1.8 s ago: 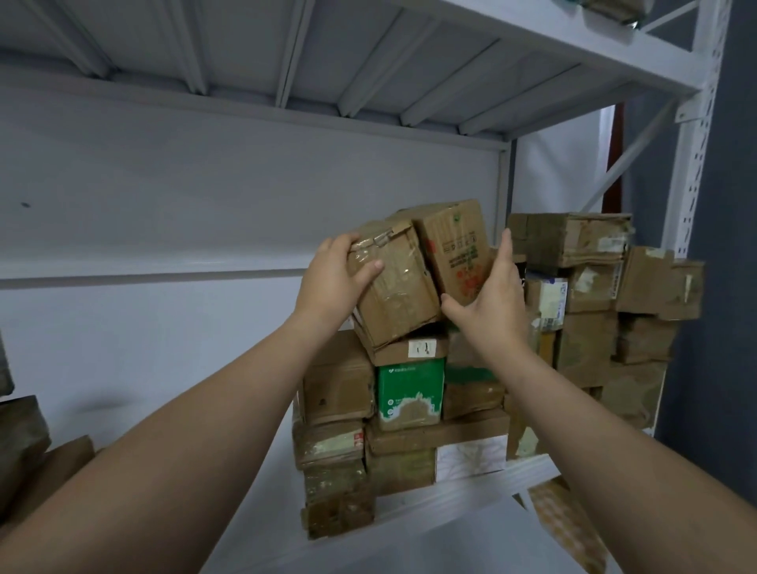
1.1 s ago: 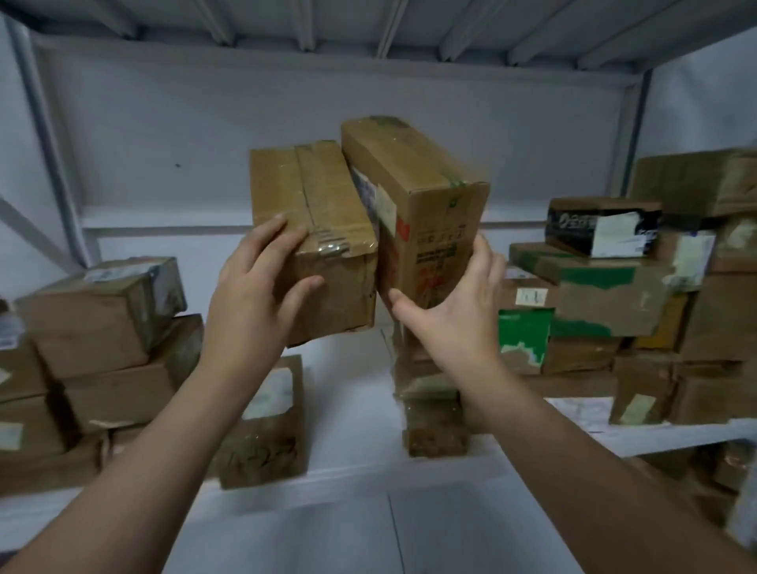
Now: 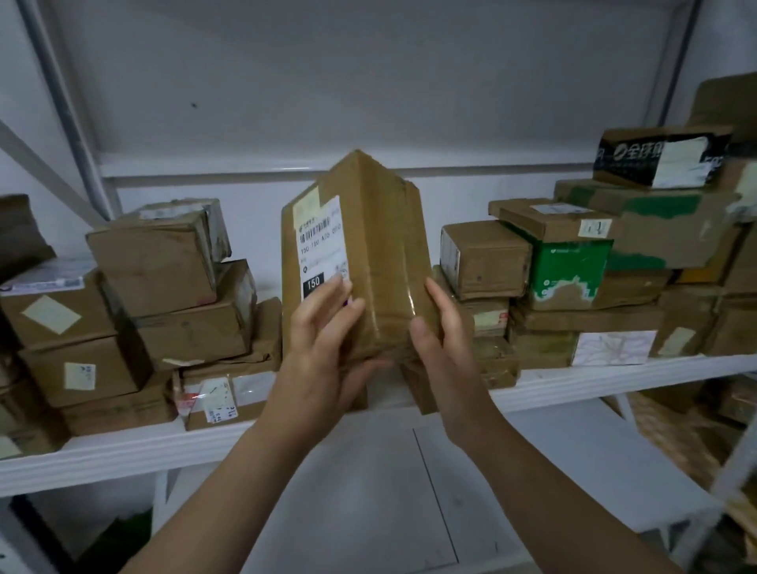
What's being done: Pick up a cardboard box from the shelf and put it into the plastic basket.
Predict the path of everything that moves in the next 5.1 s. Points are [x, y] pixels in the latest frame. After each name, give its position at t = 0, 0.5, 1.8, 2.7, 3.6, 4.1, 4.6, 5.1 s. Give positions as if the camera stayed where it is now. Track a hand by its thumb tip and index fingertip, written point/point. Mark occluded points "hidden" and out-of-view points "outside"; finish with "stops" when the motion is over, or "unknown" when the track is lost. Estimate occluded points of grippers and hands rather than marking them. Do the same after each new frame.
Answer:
taped cardboard box with 150 label: [357, 254] [344, 260] [666, 388] hidden outside outside outside outside
left hand: [384, 347]/[370, 293] [376, 319]/[276, 257] [538, 415]/[510, 358] outside outside outside outside outside
right hand: [408, 320]/[422, 273] [415, 315]/[418, 281] [620, 424]/[643, 367] outside outside outside outside outside

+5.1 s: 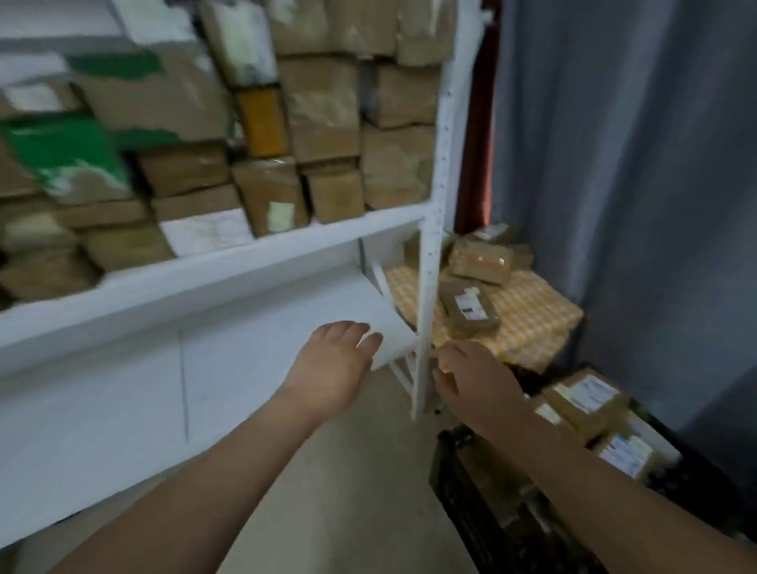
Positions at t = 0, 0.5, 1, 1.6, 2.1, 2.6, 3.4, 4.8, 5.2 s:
cardboard box with red print: outside outside outside outside outside outside outside [362, 509] [517, 450]
left hand: [359, 366]/[361, 353] outside outside outside outside outside outside [283, 495]/[298, 446] [458, 429]/[462, 410]
right hand: [436, 365]/[430, 352] [29, 330]/[30, 310] outside outside outside outside outside outside [538, 493]/[602, 508]

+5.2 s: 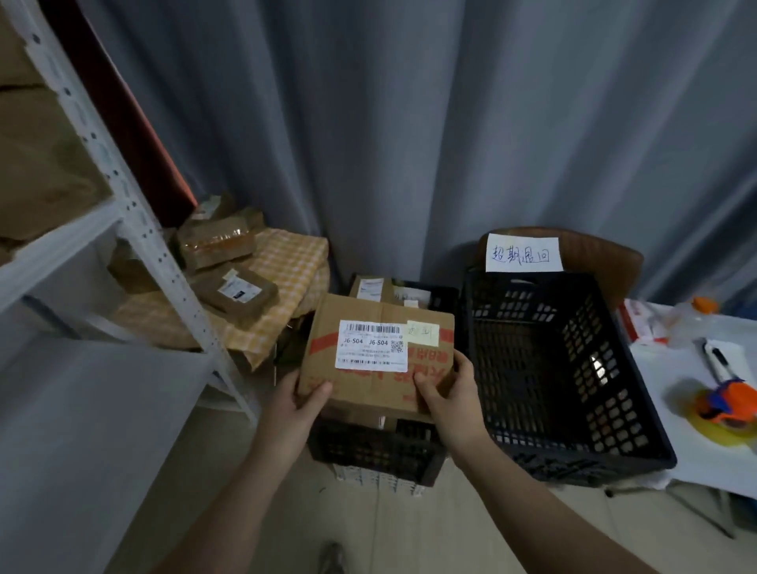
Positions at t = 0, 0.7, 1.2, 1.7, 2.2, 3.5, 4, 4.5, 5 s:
cardboard box with red print: [378, 357] [413, 284] [419, 289] [420, 298] [421, 288] hidden hidden hidden hidden
left hand: [332, 381]/[323, 365] [384, 297]/[382, 283] [393, 307]/[390, 298] [401, 309]/[404, 304] [389, 290]/[392, 281] unknown
right hand: [411, 372]/[442, 347] [429, 305]/[441, 279] [430, 314]/[433, 287] [438, 324]/[434, 298] [427, 299]/[425, 280] unknown

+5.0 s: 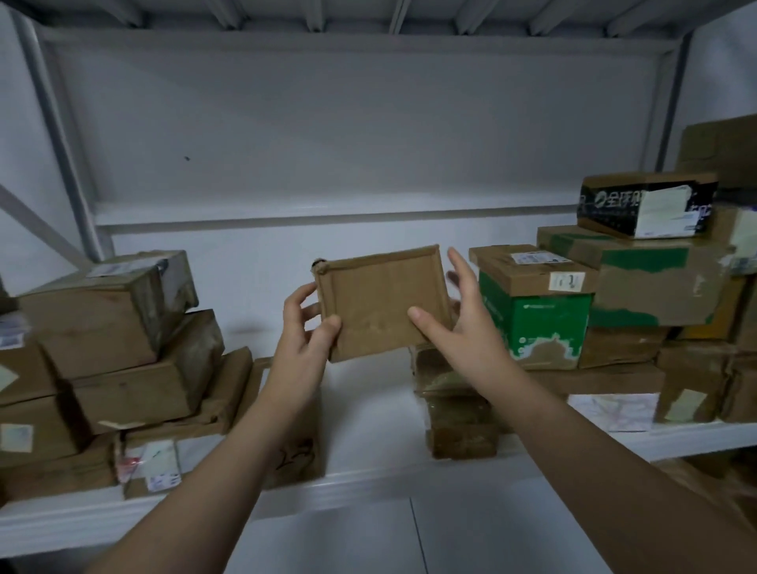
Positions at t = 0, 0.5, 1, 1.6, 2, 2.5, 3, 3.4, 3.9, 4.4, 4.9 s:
small plain cardboard box with white shipping label: [383, 302] [354, 318] [354, 323] [261, 367] stops
small cardboard box with 070 label: [440, 372] [440, 372] [440, 372] [440, 372] [440, 372] [440, 372] [446, 348] [438, 349] [396, 338] [407, 354] [395, 338]
left hand: [332, 312]/[319, 281] [299, 310]/[334, 322] [323, 353]/[293, 311] [235, 377]/[236, 347] [233, 384]/[235, 352] [331, 400]/[333, 374] [453, 382]/[445, 336] [428, 369]/[425, 346] [422, 360]/[375, 343] [358, 328]/[365, 343] [367, 350]/[343, 317]
right hand: [408, 307]/[443, 245] [377, 337]/[404, 299] [383, 323]/[404, 298] [276, 375]/[275, 341] [279, 373]/[275, 331] [368, 398]/[364, 378] [487, 433]/[480, 398] [483, 412]/[481, 373] [425, 425]/[424, 367] [401, 397]/[456, 324] [425, 369]/[451, 321]

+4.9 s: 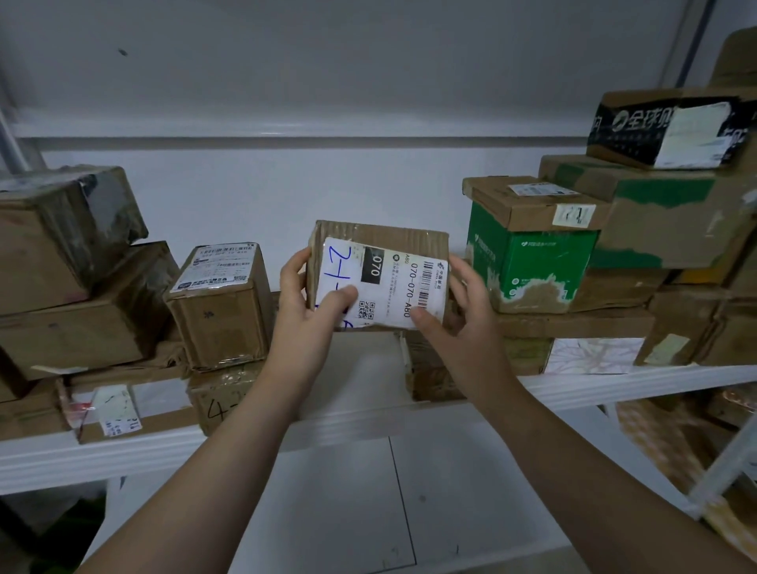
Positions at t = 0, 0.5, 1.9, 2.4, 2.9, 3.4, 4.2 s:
small cardboard box with 070 label: [378, 276] [399, 264] [165, 236] [174, 248] stops
flat Happy New Year cardboard box: [535, 202] [535, 202] [535, 202] [535, 202] [535, 202] [513, 172] [510, 180]
left hand: [346, 287]/[318, 249] [368, 300]/[310, 239] [123, 253]/[128, 218] [265, 258]/[271, 235] [510, 240]/[494, 200] [500, 175]/[470, 163] [453, 175]/[414, 127]
right hand: [412, 310]/[443, 257] [406, 309]/[478, 248] [181, 244]/[196, 188] [313, 258]/[310, 226] [562, 265]/[560, 237] [597, 244]/[605, 198] [630, 171]/[659, 130]

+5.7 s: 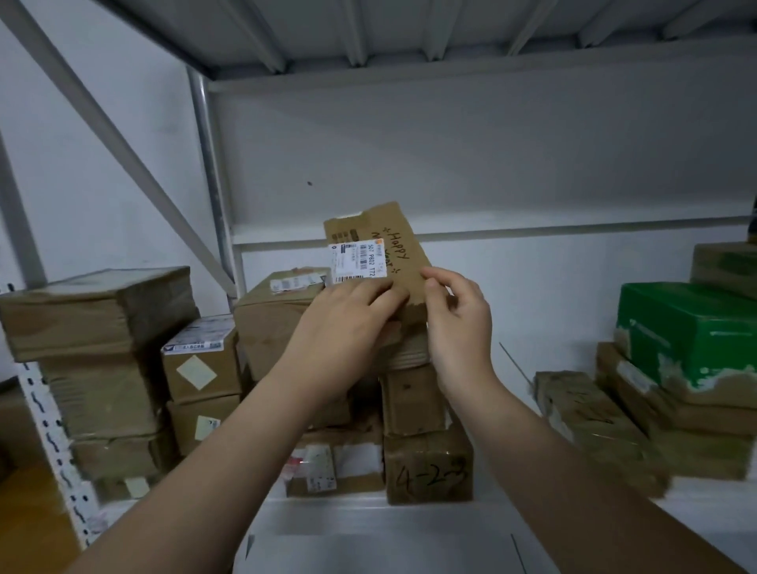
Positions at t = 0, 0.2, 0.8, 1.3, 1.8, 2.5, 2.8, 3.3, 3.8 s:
flat Happy New Year cardboard box: [376, 260] [368, 280] [352, 290] stops
narrow cardboard box with 220 label: [597, 428] [597, 428] [597, 428] [597, 428] [579, 429] [593, 441] [571, 414] [565, 404] [500, 440]
left hand: [386, 328]/[395, 294] [377, 314]/[377, 287] [425, 349]/[422, 304] [596, 474]/[588, 434] [646, 478]/[601, 440] [632, 500]/[577, 457] [559, 483]/[556, 460] [566, 481]/[551, 454] [498, 499]/[505, 474]
right hand: [432, 278]/[419, 265] [407, 278]/[400, 271] [449, 338]/[447, 310] [659, 460]/[642, 443] [705, 503]/[674, 473] [606, 484]/[639, 422] [608, 493]/[611, 428] [607, 488]/[606, 422] [534, 482]/[522, 451]

